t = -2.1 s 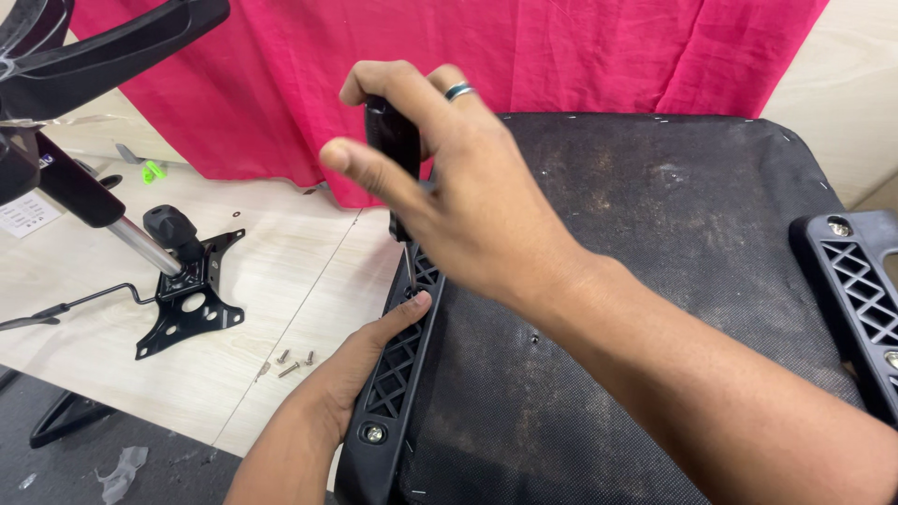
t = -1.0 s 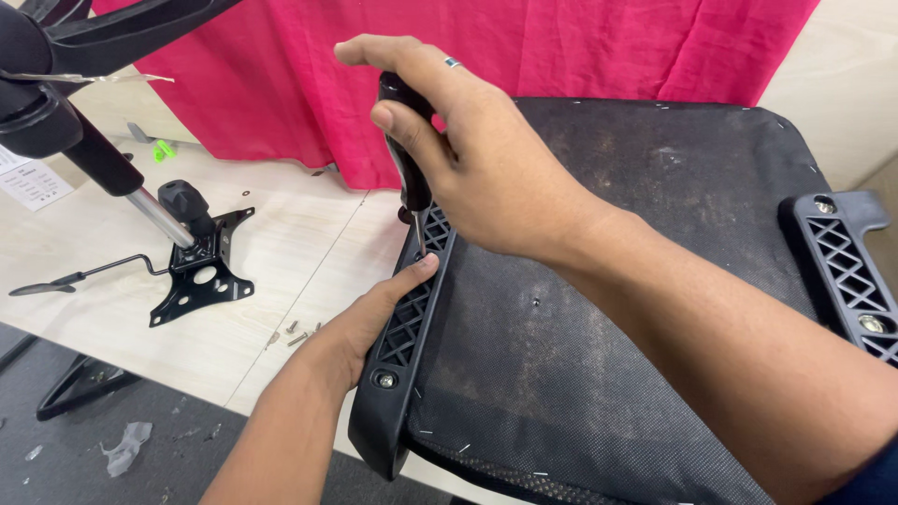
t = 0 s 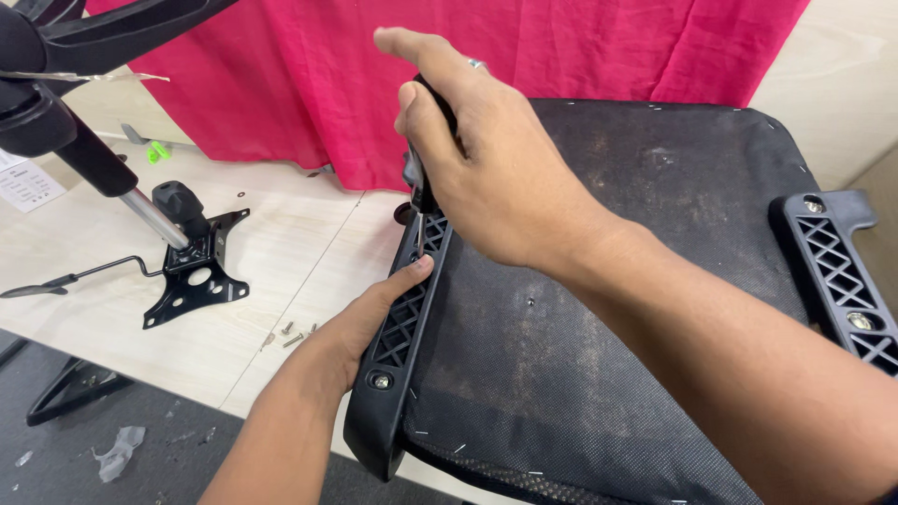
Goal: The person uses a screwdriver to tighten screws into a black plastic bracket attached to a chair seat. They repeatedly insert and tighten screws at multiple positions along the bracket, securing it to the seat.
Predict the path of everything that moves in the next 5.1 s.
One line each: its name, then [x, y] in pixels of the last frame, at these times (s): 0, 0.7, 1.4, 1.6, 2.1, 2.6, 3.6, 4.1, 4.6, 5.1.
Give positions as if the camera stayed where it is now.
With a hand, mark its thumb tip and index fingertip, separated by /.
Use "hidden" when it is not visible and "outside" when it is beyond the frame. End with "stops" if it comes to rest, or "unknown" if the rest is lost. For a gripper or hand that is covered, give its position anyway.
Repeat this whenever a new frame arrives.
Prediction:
black-handled screwdriver: [422, 175] [450, 170] [427, 163] [423, 169] [436, 167] [428, 173] [399, 153] [421, 184] stops
right hand: [399, 89]/[380, 24] [426, 66]/[481, 117] [406, 79]/[421, 78] [365, 71]/[442, 118] [398, 64]/[456, 102] [387, 77]/[446, 120] [350, 125]/[425, 156] [383, 94]/[435, 127] [390, 92]/[427, 113] [401, 103]/[431, 131]

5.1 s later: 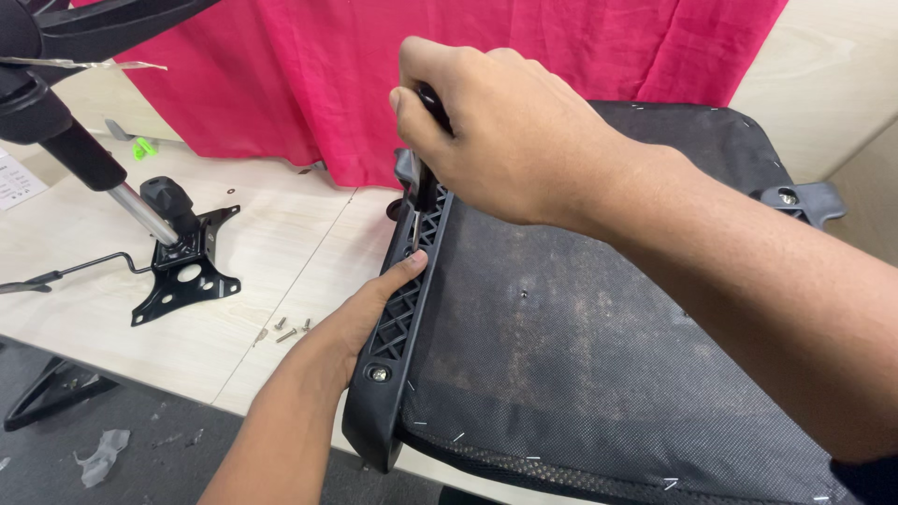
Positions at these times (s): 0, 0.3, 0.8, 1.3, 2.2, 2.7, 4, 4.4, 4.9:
black-handled screwdriver: [424, 177] [424, 177] [450, 159] [449, 165] [433, 149] [454, 159] [433, 166] [434, 173] [440, 160]
left hand: [424, 256]/[441, 294] [421, 258]/[436, 296] [423, 266]/[433, 304] [430, 270]/[426, 308] [430, 260]/[433, 292] stops
right hand: [403, 97]/[432, 125] [388, 95]/[455, 135] [431, 85]/[467, 106] [423, 94]/[475, 126] [402, 77]/[452, 108] [434, 72]/[476, 110] [422, 80]/[456, 128] [414, 79]/[437, 115] [439, 81]/[448, 78]

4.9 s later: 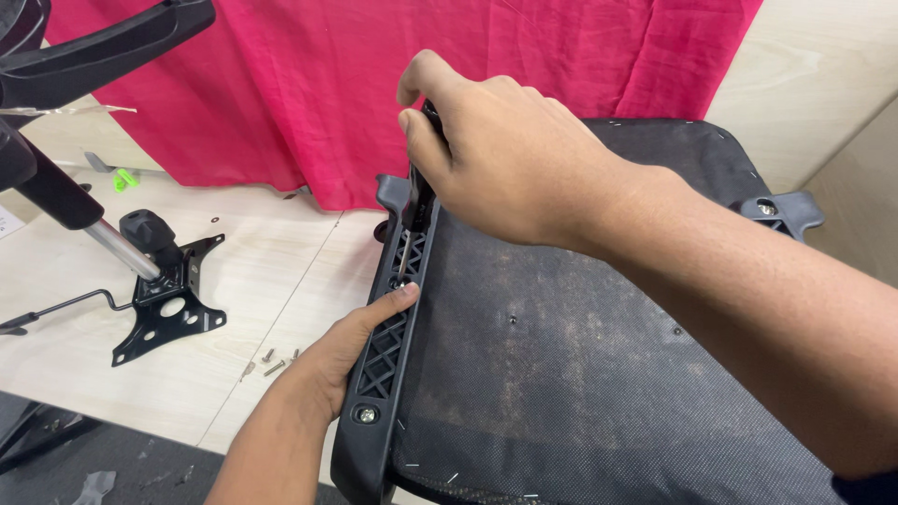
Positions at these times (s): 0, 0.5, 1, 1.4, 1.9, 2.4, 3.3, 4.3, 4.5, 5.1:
right hand: [415, 120]/[425, 115] [399, 119]/[414, 114] [391, 108]/[414, 124] [394, 122]/[426, 126] [389, 119]/[418, 130] [391, 114]/[447, 156] [418, 107]/[467, 152] [382, 120]/[419, 125] [394, 122]/[423, 125] [406, 120]/[454, 155]

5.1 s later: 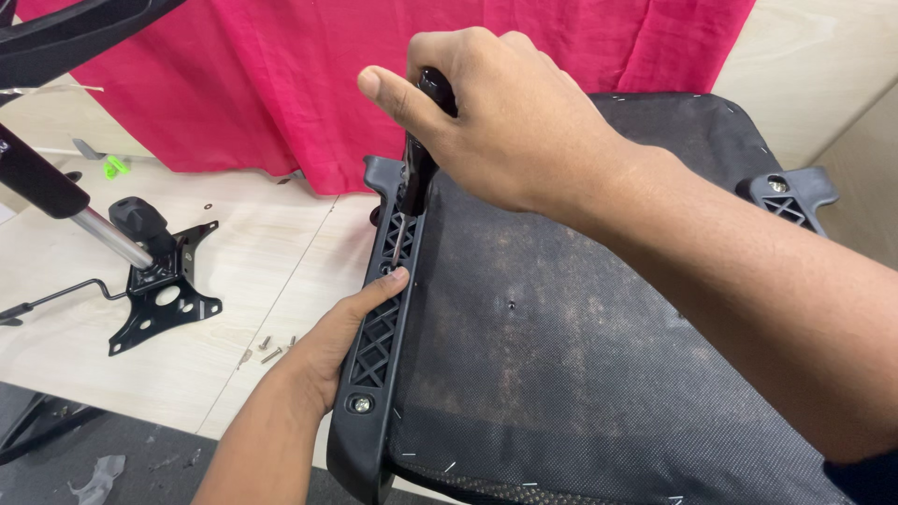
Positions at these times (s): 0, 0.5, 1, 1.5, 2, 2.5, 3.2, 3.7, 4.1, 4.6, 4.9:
right hand: [389, 90]/[444, 128] [381, 85]/[431, 124] [361, 80]/[399, 103] [385, 96]/[423, 107] [389, 99]/[420, 94] [384, 106]/[410, 108] [389, 77]/[429, 114] [386, 99]/[422, 109] [366, 97]/[410, 116] [370, 96]/[406, 102] [372, 101]/[437, 140]

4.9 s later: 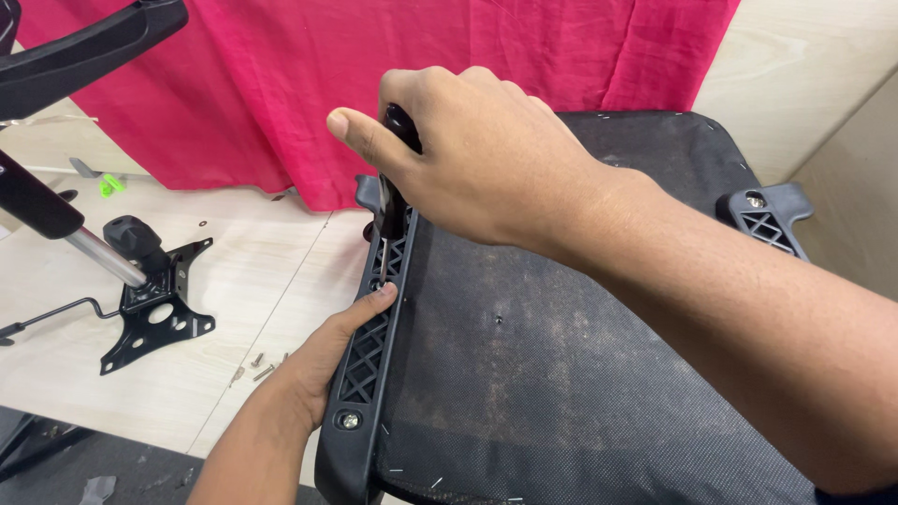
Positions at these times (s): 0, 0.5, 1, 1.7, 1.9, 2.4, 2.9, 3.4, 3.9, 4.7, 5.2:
black-handled screwdriver: [393, 199] [401, 197] [398, 195] [398, 192] [406, 193] [400, 195] [390, 198] [390, 193] [387, 191] [435, 194] [441, 197]
silver screw: [382, 286] [382, 285] [380, 284] [380, 285] [380, 285] [379, 287] [377, 285] [378, 286] [378, 284] [415, 278] [424, 271]
left hand: [392, 290]/[413, 330] [392, 291]/[408, 333] [392, 290]/[408, 330] [392, 291]/[407, 322] [393, 290]/[408, 323] [394, 288]/[408, 324] [394, 288]/[408, 327] [397, 286]/[404, 328] [397, 286]/[411, 325] [403, 290]/[408, 337] [403, 292]/[357, 348]
right hand: [364, 130]/[427, 166] [378, 120]/[429, 158] [361, 117]/[399, 138] [382, 117]/[417, 124] [366, 105]/[407, 131] [365, 115]/[409, 129] [356, 123]/[395, 127] [356, 117]/[392, 125] [353, 108]/[378, 122] [409, 134]/[451, 151] [424, 144]/[460, 162]

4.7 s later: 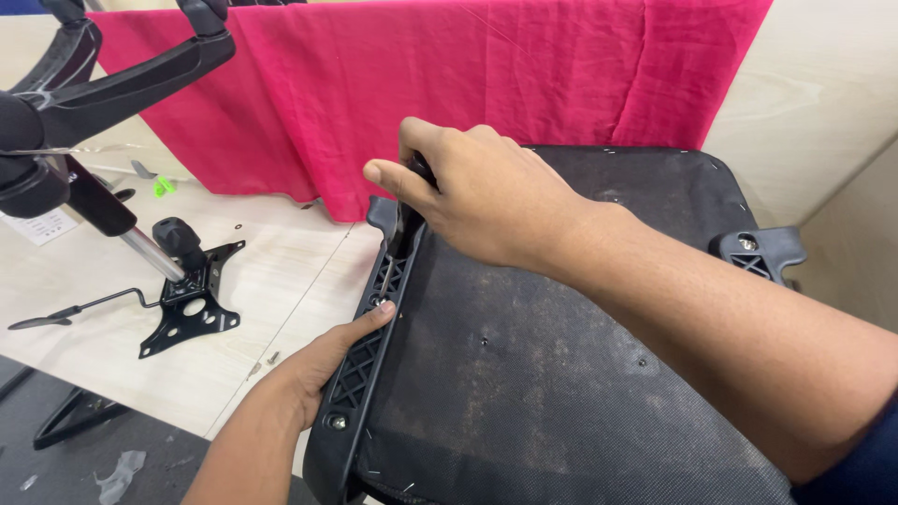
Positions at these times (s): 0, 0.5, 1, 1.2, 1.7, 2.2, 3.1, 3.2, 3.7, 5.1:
black-handled screwdriver: [406, 227] [410, 231] [404, 229] [397, 227] [384, 219] [383, 229] [415, 229] [412, 231] [409, 228] [409, 222]
silver screw: [382, 302] [389, 297] [393, 297] [395, 292] [391, 286] [397, 289] [414, 282] [411, 284] [413, 282] [413, 293]
left hand: [389, 307]/[396, 350] [391, 308]/[351, 355] [370, 312]/[357, 342] [360, 317]/[345, 342] [349, 302]/[347, 329] [338, 295]/[360, 337] [336, 282]/[345, 322] [333, 285]/[343, 324] [333, 284]/[342, 321] [334, 291]/[344, 326]
right hand: [380, 175]/[424, 188] [393, 185]/[432, 198] [373, 173]/[427, 198] [349, 167]/[376, 155] [345, 159]/[365, 145] [347, 159]/[359, 160] [393, 176]/[415, 163] [388, 184]/[423, 188] [371, 175]/[421, 181] [370, 166]/[408, 180]

